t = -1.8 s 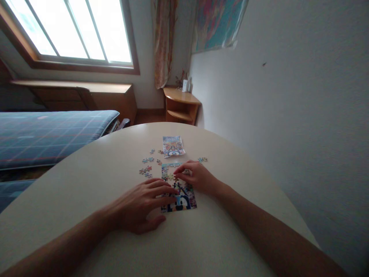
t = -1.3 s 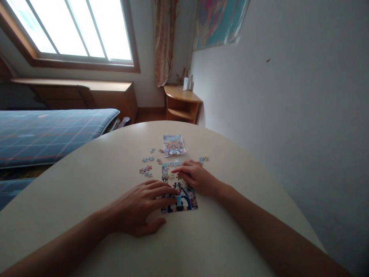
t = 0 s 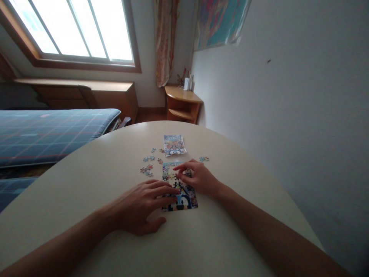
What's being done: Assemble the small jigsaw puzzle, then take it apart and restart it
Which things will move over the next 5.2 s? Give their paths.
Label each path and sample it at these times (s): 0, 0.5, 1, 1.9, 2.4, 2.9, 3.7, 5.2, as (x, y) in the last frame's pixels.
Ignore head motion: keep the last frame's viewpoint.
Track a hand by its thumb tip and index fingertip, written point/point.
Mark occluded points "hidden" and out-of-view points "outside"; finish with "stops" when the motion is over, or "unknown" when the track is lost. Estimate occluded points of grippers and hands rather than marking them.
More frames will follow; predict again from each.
multicolored jigsaw piece: hidden hidden hidden (203, 169) (203, 169) (203, 169) (201, 174) (173, 175)
right hand: (178, 175)/(174, 171) (176, 178)/(173, 176) (177, 178)/(173, 176) (207, 153)/(203, 151) (208, 153)/(206, 151) (201, 173)/(203, 172) (204, 177)/(203, 174) (173, 173)/(173, 172)

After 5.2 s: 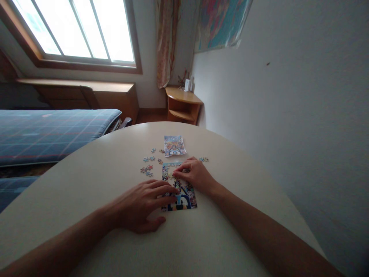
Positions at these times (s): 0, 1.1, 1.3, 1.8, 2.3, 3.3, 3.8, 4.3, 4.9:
left hand: (162, 218)/(180, 202) (162, 215)/(181, 203) (161, 215)/(180, 202) (143, 166)/(146, 163) (143, 168)/(146, 161) (150, 171)/(149, 167) (144, 173)/(143, 163) (138, 169)/(140, 167) (139, 168)/(139, 167)
right hand: (173, 174)/(173, 173) (203, 153)/(200, 152) (203, 154)/(199, 153) (212, 157)/(205, 153) (208, 162)/(204, 159) (205, 159)/(204, 156) stops

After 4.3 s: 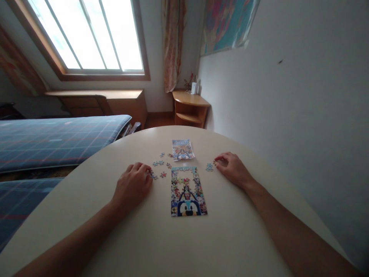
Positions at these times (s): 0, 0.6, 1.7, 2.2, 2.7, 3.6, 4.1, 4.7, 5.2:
red and blue patterned jigsaw piece: (150, 172) (151, 173) (170, 175) (180, 183) (188, 181) stops
left hand: (148, 174)/(150, 171) (149, 173)/(149, 171) (165, 174)/(166, 174) (175, 184)/(175, 181) (176, 215)/(189, 193) stops
right hand: (216, 163)/(215, 160) (216, 163)/(215, 160) (203, 166)/(199, 165) (185, 186)/(182, 182) (194, 182)/(194, 178) (193, 180)/(190, 178) (192, 181)/(190, 179) stops

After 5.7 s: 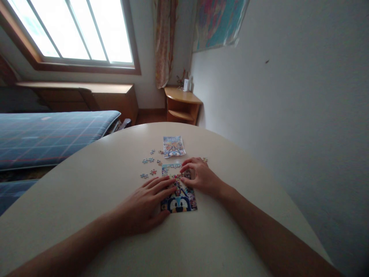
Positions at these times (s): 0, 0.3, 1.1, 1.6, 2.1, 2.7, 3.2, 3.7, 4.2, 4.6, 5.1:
red and blue patterned jigsaw piece: (178, 177) (178, 177) (179, 176) (181, 174) (181, 173) (184, 171) (184, 171) (185, 171) (185, 171) (185, 174) (186, 175)
left hand: (166, 210)/(179, 189) (165, 210)/(179, 189) (167, 215)/(182, 187) (167, 214)/(181, 187) (168, 214)/(181, 187) (168, 214)/(181, 187) (167, 213)/(181, 187) (167, 212)/(181, 186) (178, 178)/(178, 173) (182, 173)/(183, 174) (183, 177)/(185, 177)
right hand: (181, 179)/(180, 174) (181, 179)/(180, 173) (181, 179)/(180, 173) (183, 175)/(181, 173) (183, 174)/(181, 173) (185, 172)/(183, 172) (187, 173)/(184, 174) (187, 175)/(183, 173) (187, 176)/(184, 171) (187, 177)/(188, 175) (187, 176)/(188, 175)

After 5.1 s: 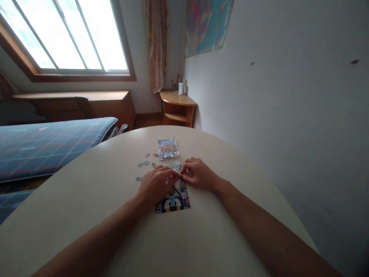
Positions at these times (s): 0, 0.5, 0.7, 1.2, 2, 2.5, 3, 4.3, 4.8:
left hand: (176, 178)/(178, 177) (176, 177)/(178, 177) (177, 176)/(179, 177) (175, 178)/(174, 178) (176, 183)/(177, 183) (169, 194)/(174, 181) (168, 200)/(174, 183) stops

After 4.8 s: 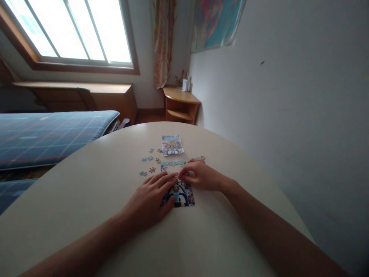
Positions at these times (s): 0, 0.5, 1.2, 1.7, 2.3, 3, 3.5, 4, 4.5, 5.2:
red and blue patterned jigsaw piece: (178, 175) (178, 175) (181, 172) (186, 165) (186, 166) (181, 175) stops
left hand: (173, 197)/(179, 179) (173, 197)/(179, 179) (173, 196)/(179, 179) (173, 197)/(181, 182) (173, 197)/(181, 181) (173, 196)/(179, 181) (173, 197)/(181, 182) (172, 194)/(179, 181) (149, 166)/(152, 157) (149, 170)/(149, 167)
right hand: (182, 178)/(178, 180) (182, 177)/(178, 178) (184, 174)/(180, 174) (189, 166)/(185, 165) (189, 167)/(185, 166) (183, 177)/(182, 175) (181, 182)/(184, 182) (201, 153)/(196, 149) (198, 157)/(195, 156) (199, 157)/(196, 156)

